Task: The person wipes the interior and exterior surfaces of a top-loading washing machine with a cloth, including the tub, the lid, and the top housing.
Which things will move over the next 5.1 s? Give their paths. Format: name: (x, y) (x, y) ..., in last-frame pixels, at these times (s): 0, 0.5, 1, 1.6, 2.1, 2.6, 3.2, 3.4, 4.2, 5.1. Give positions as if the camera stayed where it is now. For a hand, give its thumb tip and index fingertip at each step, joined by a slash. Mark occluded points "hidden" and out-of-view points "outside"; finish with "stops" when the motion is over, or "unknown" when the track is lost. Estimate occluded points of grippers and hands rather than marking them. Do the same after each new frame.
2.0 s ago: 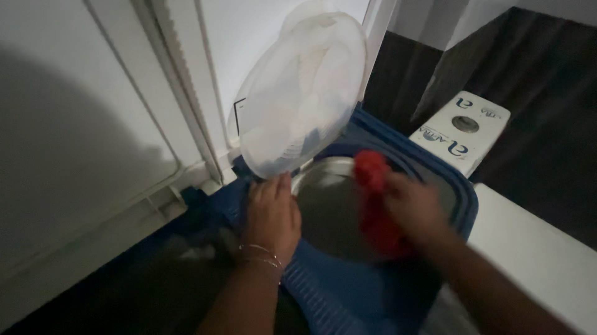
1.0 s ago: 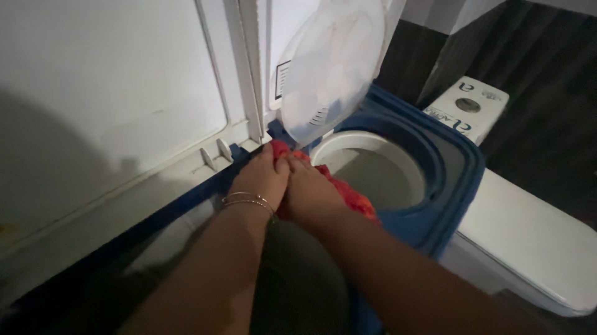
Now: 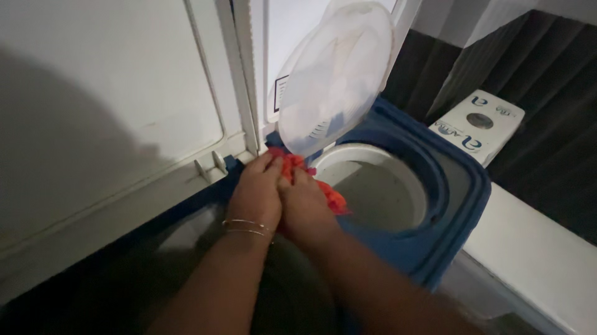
red cloth: (310, 179) (308, 176) (301, 176) (309, 189) (348, 205) (356, 222) (391, 240) (392, 234) (399, 229) (436, 226)
left hand: (277, 170)/(273, 155) (279, 187)/(277, 164) (286, 190)/(283, 167) (298, 203)/(299, 179) (343, 220)/(313, 188) (361, 236)/(321, 206) (356, 255)/(319, 224) (352, 251)/(321, 224) (359, 252)/(334, 229) (370, 261)/(331, 229)
right hand: (277, 202)/(277, 176) (281, 204)/(281, 179) (287, 225)/(288, 190) (303, 235)/(303, 198) (342, 229)/(346, 211) (361, 238)/(363, 223) (371, 263)/(381, 248) (368, 254)/(386, 243) (375, 252)/(382, 232) (402, 253)/(417, 230)

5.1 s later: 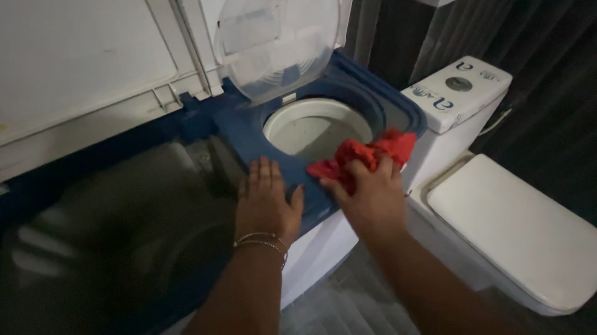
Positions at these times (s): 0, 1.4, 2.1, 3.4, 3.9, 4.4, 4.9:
red cloth: (364, 156) (393, 119) (376, 103) (369, 94) (370, 73) (360, 66) (349, 60)
left hand: (300, 185)/(270, 158) (398, 168)/(367, 135) (392, 167)/(365, 137) (407, 171)/(373, 135) (403, 170)/(374, 135) (410, 179)/(390, 135) (410, 175)/(401, 143)
right hand: (329, 179)/(349, 162) (388, 129)/(395, 116) (379, 117)/(387, 95) (372, 106)/(367, 89) (378, 77)/(376, 73) (362, 76)/(363, 64) (348, 65)/(348, 56)

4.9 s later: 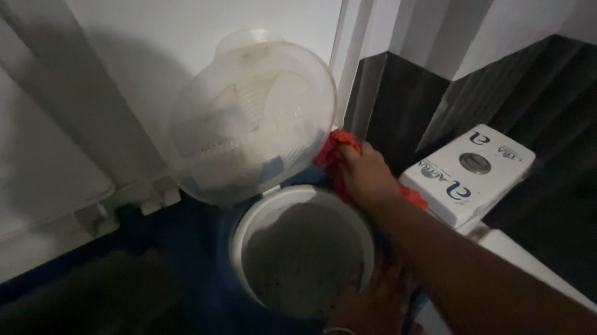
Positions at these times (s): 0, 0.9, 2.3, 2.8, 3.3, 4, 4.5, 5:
red cloth: (340, 156) (332, 158) (373, 173) (342, 199) (266, 200) (250, 217) (255, 205) (233, 197)
left hand: (420, 326)/(405, 265) (277, 246)/(255, 209) (236, 236)/(209, 200) (237, 243)/(212, 198) (237, 231)/(216, 196) (226, 217)/(219, 199) (225, 212)/(225, 203) (206, 211)/(202, 197)
right hand: (340, 165)/(340, 150) (331, 164)/(332, 152) (326, 169)/(330, 157) (296, 172)/(307, 169) (276, 182)/(281, 184) (252, 207)/(235, 210) (237, 216)/(247, 211) (217, 219)/(223, 209)

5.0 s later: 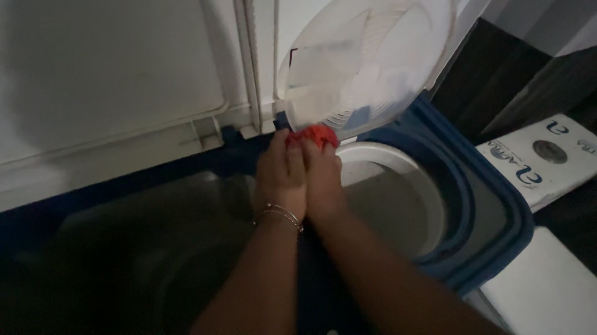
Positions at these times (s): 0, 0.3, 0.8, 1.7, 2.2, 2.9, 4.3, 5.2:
red cloth: (313, 138) (307, 137) (305, 135) (323, 163) (327, 187) (347, 208) (345, 220) (346, 266)
left hand: (292, 144)/(282, 132) (296, 143)/(282, 129) (296, 133)/(278, 120) (312, 175)/(307, 155) (317, 192)/(296, 172) (318, 208)/(300, 185) (321, 261)/(304, 221) (315, 294)/(299, 242)
right hand: (293, 156)/(297, 149) (281, 158)/(285, 147) (284, 173)/(292, 157) (293, 205)/(307, 185) (304, 222)/(314, 199) (324, 252)/(332, 219) (333, 246)/(341, 232) (385, 242)/(365, 219)

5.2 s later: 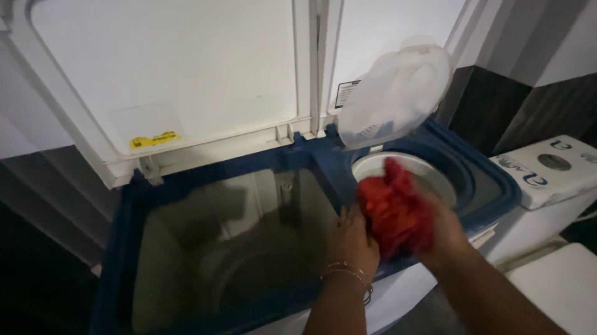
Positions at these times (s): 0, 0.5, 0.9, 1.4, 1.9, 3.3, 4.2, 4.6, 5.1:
red cloth: (393, 210) (388, 220) (397, 210) (408, 223) (419, 225) (461, 207) (472, 191) (474, 189) (451, 219)
left hand: (371, 235)/(357, 201) (369, 223)/(362, 193) (395, 232)/(387, 206) (401, 245)/(393, 208) (402, 231)/(381, 198) (455, 228)/(412, 210) (462, 232)/(438, 211) (463, 230)/(439, 209) (442, 211)/(424, 204)
right hand: (418, 181)/(405, 182) (386, 253)/(380, 221) (399, 232)/(395, 206) (420, 219)/(414, 198) (427, 215)/(431, 203) (465, 211)/(470, 205) (482, 189)/(485, 184) (487, 186)/(488, 181) (452, 219)/(450, 208)

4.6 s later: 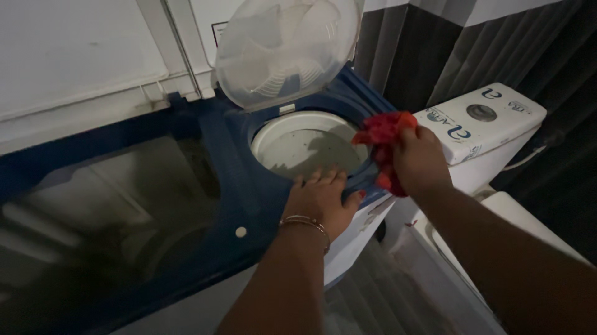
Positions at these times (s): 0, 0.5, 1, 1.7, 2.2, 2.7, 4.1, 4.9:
red cloth: (384, 144) (351, 182) (290, 191) (255, 178) (270, 181) (254, 196) (236, 141) (244, 144)
round translucent spin tub lid: (286, 47) (286, 47) (286, 47) (286, 47) (286, 47) (316, 132) (280, 24) (281, 25)
left hand: (359, 195)/(342, 171) (338, 174)/(327, 166) (276, 200)/(269, 175) (245, 190)/(235, 163) (260, 174)/(252, 152) (335, 186)/(335, 153) (216, 74)/(235, 30) (233, 94)/(232, 53)
right hand: (396, 140)/(400, 135) (348, 182)/(350, 169) (290, 209)/(301, 201) (246, 207)/(251, 187) (255, 216)/(265, 190) (258, 226)/(269, 200) (234, 152)/(252, 140) (249, 148)/(260, 143)

